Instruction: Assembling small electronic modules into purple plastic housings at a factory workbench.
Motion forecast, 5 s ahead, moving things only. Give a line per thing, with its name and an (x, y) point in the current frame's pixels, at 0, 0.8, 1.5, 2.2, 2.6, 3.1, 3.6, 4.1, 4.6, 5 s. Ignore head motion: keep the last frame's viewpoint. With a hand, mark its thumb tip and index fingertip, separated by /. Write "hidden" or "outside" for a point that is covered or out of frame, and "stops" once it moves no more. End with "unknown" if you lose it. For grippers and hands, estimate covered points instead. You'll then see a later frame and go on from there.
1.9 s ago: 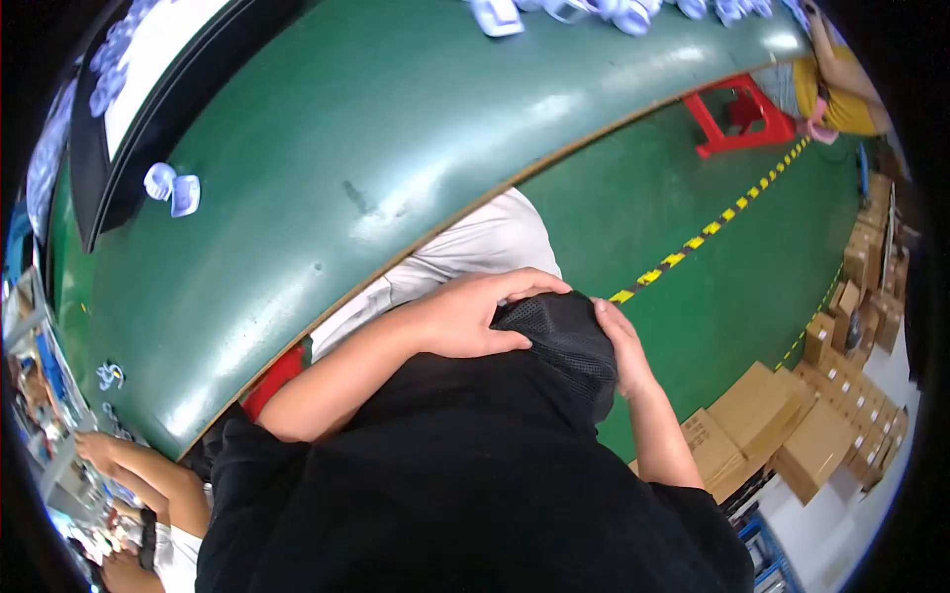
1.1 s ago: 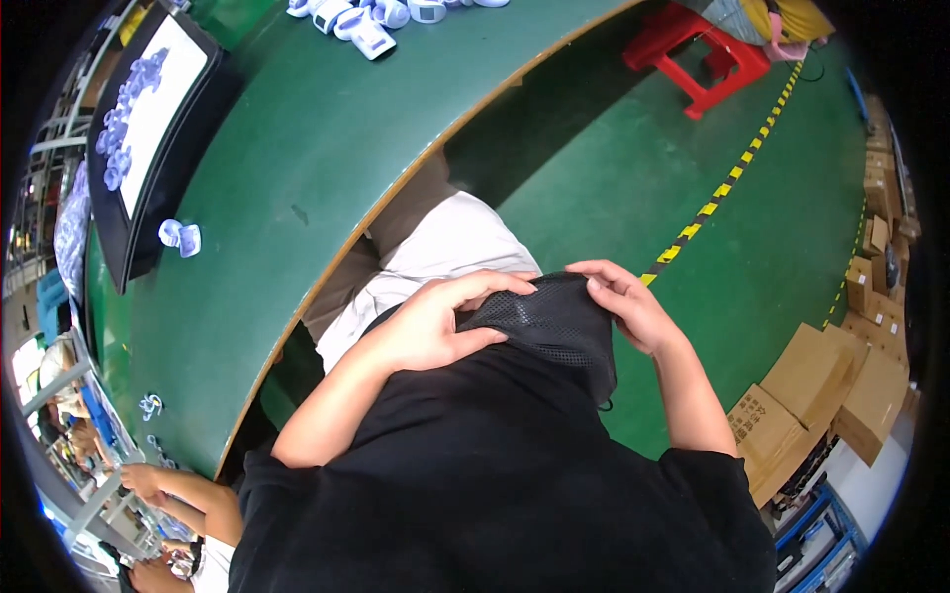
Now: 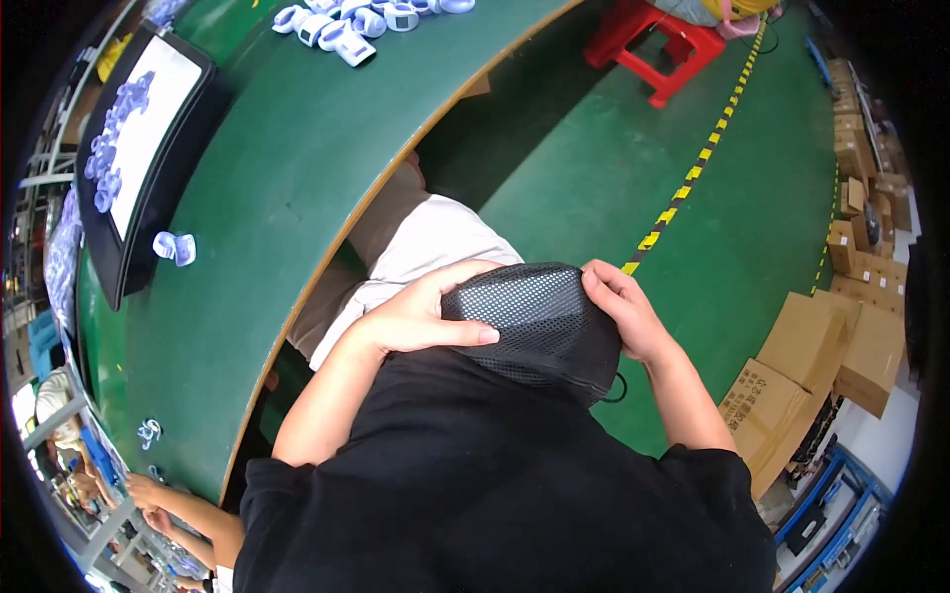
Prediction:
left hand: (493, 343)/(510, 270) (462, 310)/(490, 268) (380, 327)/(403, 276) (421, 283)/(436, 258) (434, 262)/(450, 248) (464, 248)/(484, 242) (451, 290)/(463, 240) (455, 267)/(465, 236) (450, 250)/(461, 231) (451, 243)/(460, 227)
right hand: (585, 272)/(577, 294) (554, 251)/(548, 276) (449, 234)/(488, 255) (488, 221)/(485, 251) (522, 226)/(507, 250) (541, 221)/(533, 252) (506, 214)/(529, 243) stops

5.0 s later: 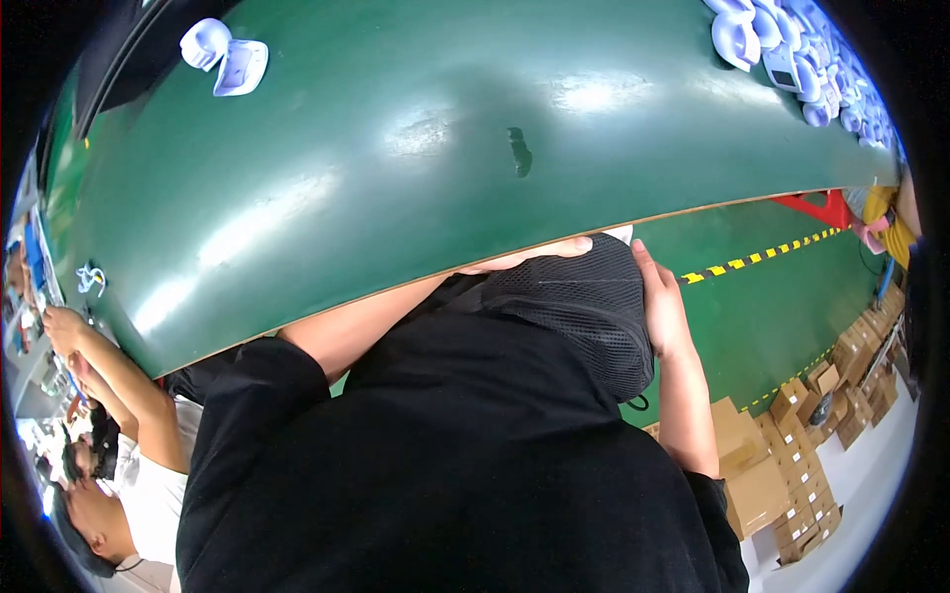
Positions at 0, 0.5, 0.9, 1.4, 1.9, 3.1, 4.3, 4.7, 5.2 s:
left hand: (590, 250)/(588, 219) (589, 247)/(587, 221) (581, 243)/(580, 217) (591, 241)/(579, 214) (589, 260)/(602, 223) (575, 248)/(585, 232) (575, 241)/(573, 219) stops

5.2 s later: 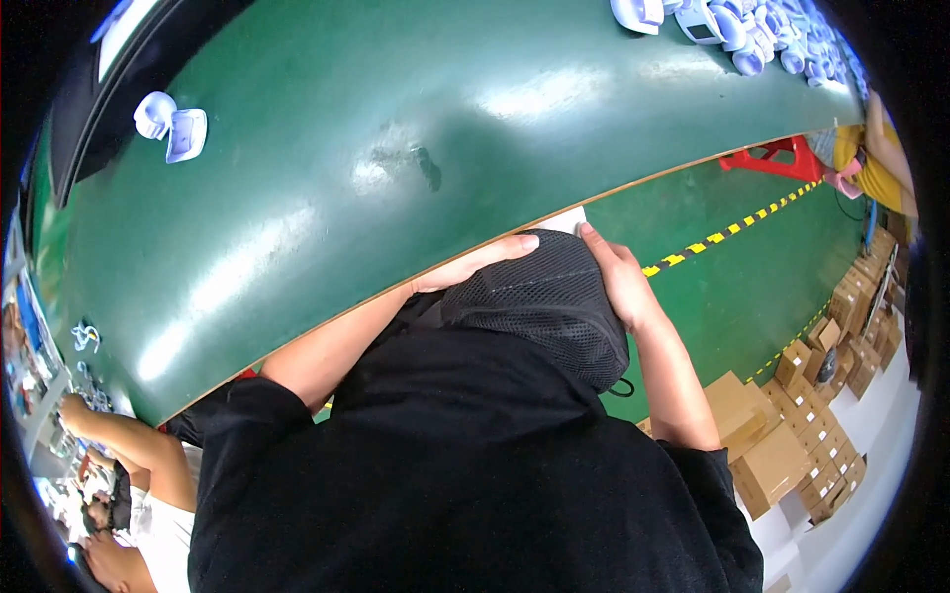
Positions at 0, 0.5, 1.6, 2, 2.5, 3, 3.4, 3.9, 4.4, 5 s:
left hand: (527, 242)/(529, 226) (515, 243)/(528, 243) (515, 355)/(545, 280) (526, 360)/(559, 296) (535, 353)/(559, 293) (563, 348)/(574, 292) (560, 338)/(573, 290) (541, 306)/(556, 268) (507, 315)/(536, 270) (503, 301)/(525, 252)
right hand: (583, 224)/(575, 248) (601, 233)/(565, 262) (606, 294)/(574, 292) (637, 313)/(597, 305) (637, 293)/(584, 304) (634, 295)/(587, 303) (642, 303)/(590, 310) (632, 289)/(596, 310) (607, 266)/(579, 295) (593, 273)/(575, 292)

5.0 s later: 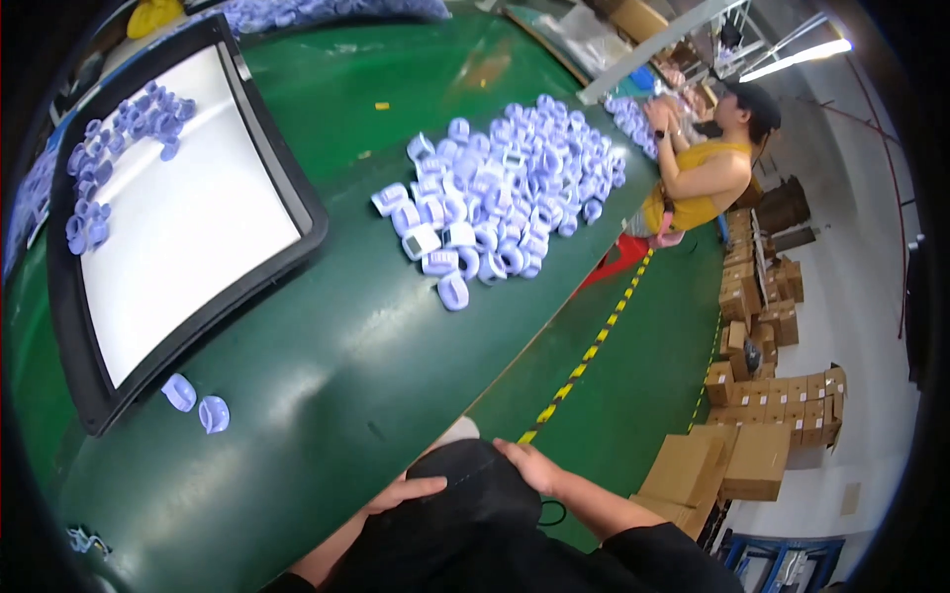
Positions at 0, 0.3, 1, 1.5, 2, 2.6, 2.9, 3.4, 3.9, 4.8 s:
left hand: (440, 484)/(442, 446) (452, 479)/(456, 443) (450, 484)/(456, 451) (448, 490)/(458, 457) (460, 460)/(468, 448) (462, 449)/(463, 428) (462, 453)/(463, 433) (468, 468)/(477, 433) (466, 506)/(475, 437) (457, 506)/(467, 444)
right hand: (497, 439)/(491, 457) (512, 435)/(500, 456) (513, 444)/(508, 468) (516, 448)/(506, 475) (522, 443)/(506, 460) (530, 430)/(516, 447) (529, 430)/(516, 443) (527, 434)/(519, 441) (520, 432)/(506, 456) (509, 435)/(495, 460)

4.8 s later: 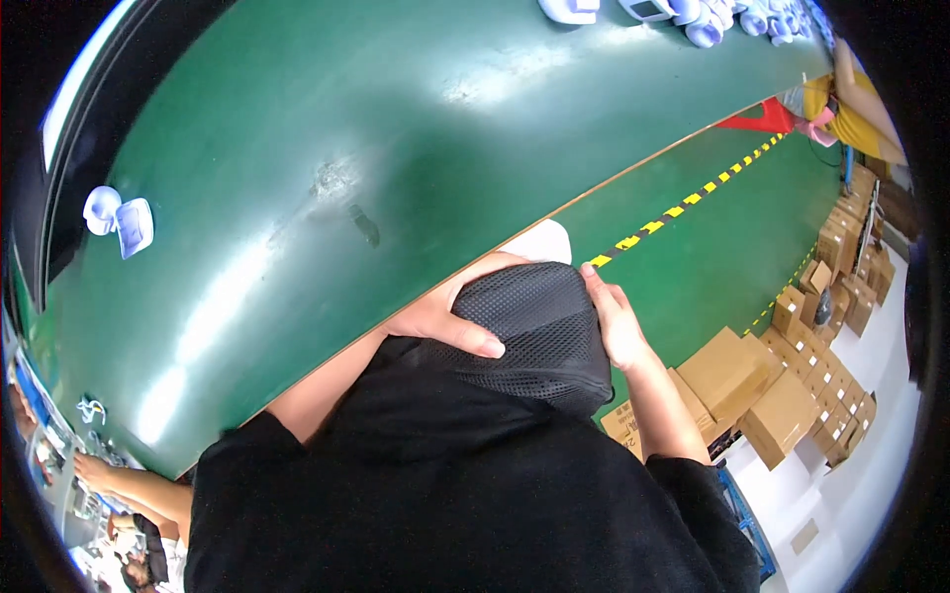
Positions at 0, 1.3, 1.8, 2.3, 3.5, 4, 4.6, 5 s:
left hand: (492, 356)/(529, 266) (493, 332)/(526, 266) (510, 306)/(537, 268) (519, 274)/(544, 265) (82, 418)/(72, 398) (167, 343)/(146, 317) (574, 297)/(576, 274) (502, 313)/(516, 273)
right hand: (586, 266)/(558, 291) (579, 263)/(551, 284) (580, 262)/(553, 280) (589, 258)/(557, 270) (597, 255)/(571, 270) (600, 266)/(579, 270) (608, 285)/(579, 283) (603, 263)/(573, 274)

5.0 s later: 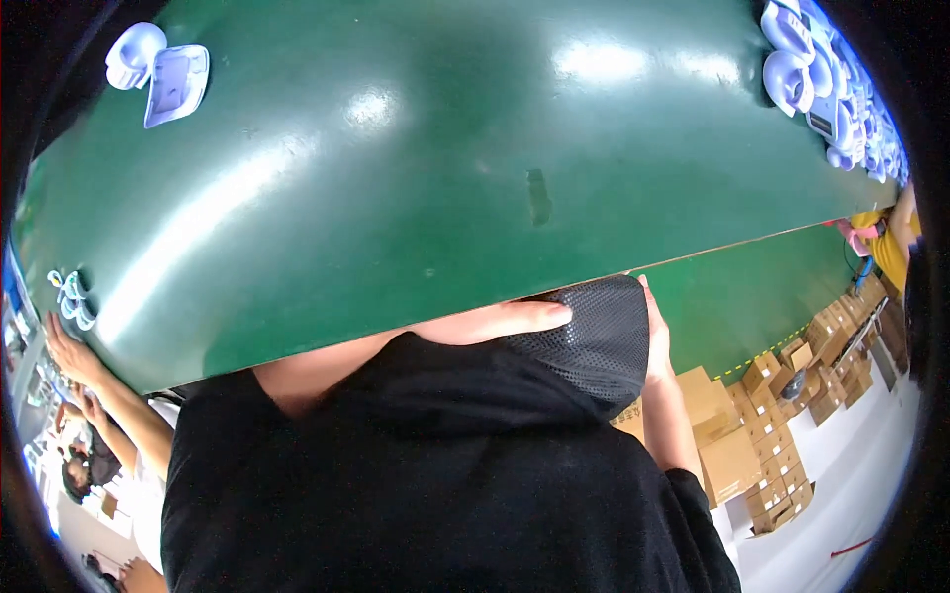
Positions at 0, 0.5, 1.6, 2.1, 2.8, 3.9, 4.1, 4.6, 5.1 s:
purple plastic housing cover: (177, 85) (177, 85) (177, 85) (177, 85) (177, 85) (340, 15) (335, 1) outside (227, 31)
bunch of small electronic modules: (71, 298) (71, 298) (71, 298) (71, 298) (71, 298) (93, 257) (113, 199) (189, 161) (189, 161)
left hand: (567, 310)/(587, 273) (588, 315)/(589, 284) (600, 376)/(624, 297) (599, 354)/(618, 287) (535, 327)/(560, 285) (62, 253)/(61, 242) (109, 202)/(89, 182) (159, 100)/(141, 83) (179, 74)/(158, 60)
right hand: (641, 282)/(611, 281) (630, 308)/(612, 296) (635, 298)/(610, 298) (641, 269)/(608, 286) (542, 321)/(538, 293) (303, 18)/outside (296, 7)/outside outside outside

